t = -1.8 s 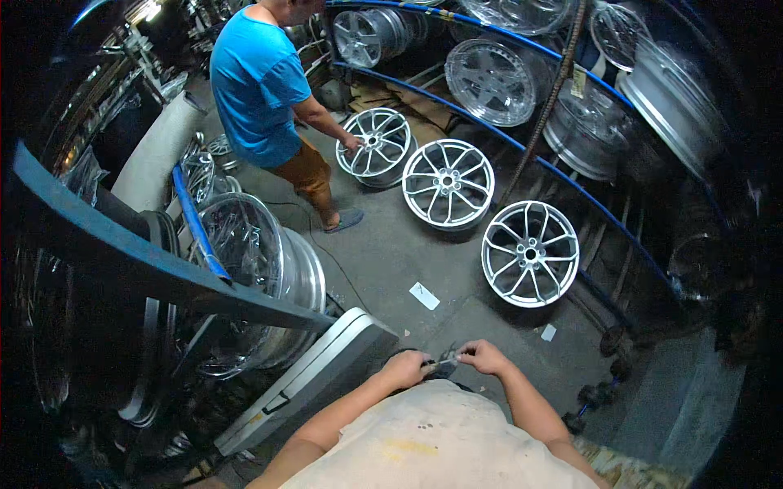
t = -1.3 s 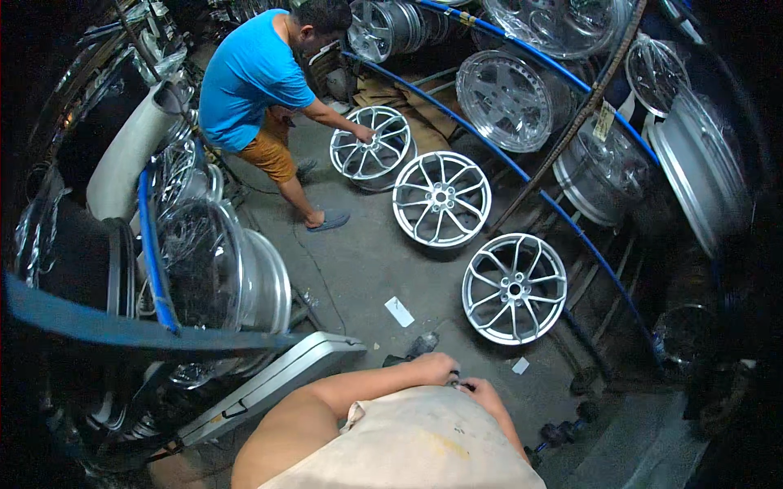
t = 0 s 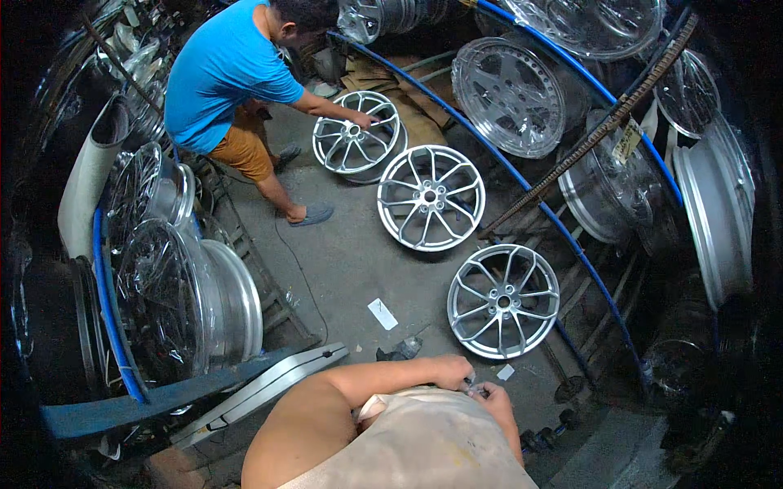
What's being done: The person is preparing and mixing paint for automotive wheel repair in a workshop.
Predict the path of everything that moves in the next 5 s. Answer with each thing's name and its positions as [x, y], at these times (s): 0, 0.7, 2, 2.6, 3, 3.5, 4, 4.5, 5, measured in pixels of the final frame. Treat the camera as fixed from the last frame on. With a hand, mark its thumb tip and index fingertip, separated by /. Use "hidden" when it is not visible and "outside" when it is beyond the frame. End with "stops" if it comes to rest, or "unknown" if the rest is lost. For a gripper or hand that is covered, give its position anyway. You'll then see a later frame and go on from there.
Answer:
thin mixing stick: [478, 391] [475, 389] [435, 396] [354, 422] [325, 434] hidden hidden hidden hidden
small dark paint container: [466, 381] [466, 372] [426, 397] [335, 433] [314, 452] [307, 460] [266, 469] [223, 473] [219, 478]
left hand: [463, 390]/[465, 383] [465, 382]/[466, 375] [433, 400]/[428, 393] [340, 437]/[336, 431] [316, 453]/[317, 448] [311, 461]/[308, 455] [270, 471]/[269, 465] [226, 475]/[226, 471] [217, 479]/[217, 474]
right hand: [470, 394]/[473, 391] [472, 390]/[472, 390] [438, 399]/[437, 395] [352, 432]/[359, 425] [327, 446]/[334, 440] [320, 454]/[318, 450] [272, 463]/[274, 457] [239, 469]/[240, 464] [225, 470]/[225, 461]

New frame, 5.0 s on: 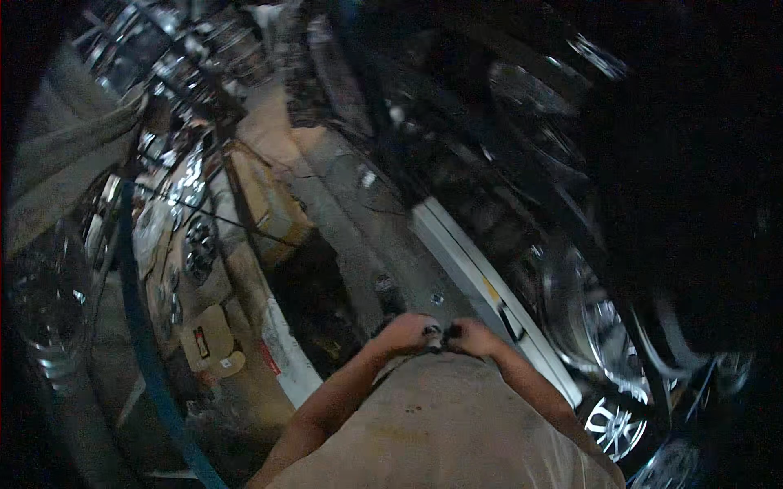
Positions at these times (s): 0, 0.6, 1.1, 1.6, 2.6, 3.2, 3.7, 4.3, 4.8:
thin mixing stick: hidden hidden hidden [256, 124] hidden hidden hidden [358, 14] outside
small dark paint container: [432, 333] [307, 223] [255, 173] [245, 124] hidden hidden [244, 34] hidden hidden
left hand: [433, 333]/[434, 325] [306, 233]/[305, 229] [260, 170]/[256, 169] [249, 120]/[252, 119] [204, 97]/[206, 100] [206, 72]/[209, 74] [246, 33]/[249, 34] outside outside
right hand: [446, 340]/[451, 330] [316, 233]/[319, 229] [262, 169]/[266, 172] [260, 124]/[264, 124] [236, 105]/[240, 105] [259, 74]/[264, 75] [306, 57]/[310, 61] [357, 13]/[359, 15] outside

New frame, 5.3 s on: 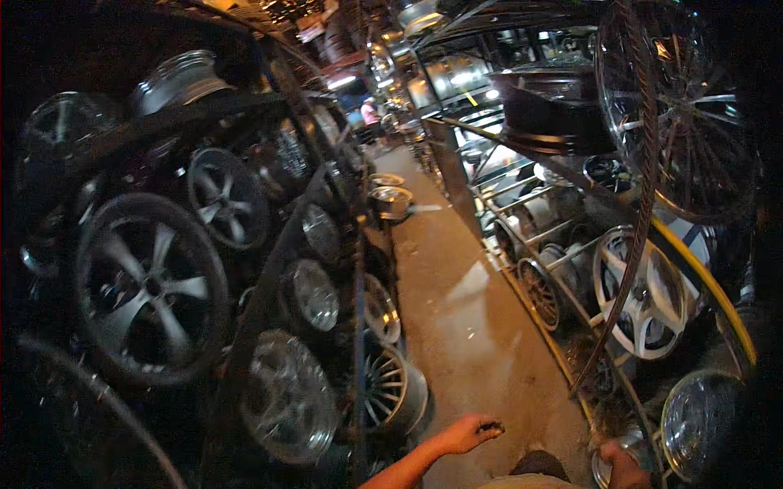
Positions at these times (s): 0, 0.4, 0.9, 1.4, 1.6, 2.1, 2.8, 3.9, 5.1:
thin mixing stick: [534, 435] [559, 355] [439, 213] [447, 225] [435, 202] [404, 184] [407, 140] [394, 126] [392, 128]
small dark paint container: [491, 427] [522, 334] [434, 275] [435, 221] [428, 203] [399, 187] [400, 150] [395, 134] [378, 129]
left hand: [498, 431]/[498, 427] [525, 333]/[532, 335] [440, 273]/[445, 276] [436, 218]/[438, 222] [430, 201]/[431, 204] [401, 184]/[402, 188] [401, 148]/[402, 150] [393, 134]/[395, 134] [379, 128]/[380, 129]
right hand: [595, 446]/[599, 449] [556, 355]/[556, 356] [446, 216]/[443, 216] [448, 224]/[447, 228] [439, 202]/[440, 205] [406, 181]/[407, 184] [407, 140]/[407, 141] [392, 128]/[393, 129] [392, 128]/[392, 129]

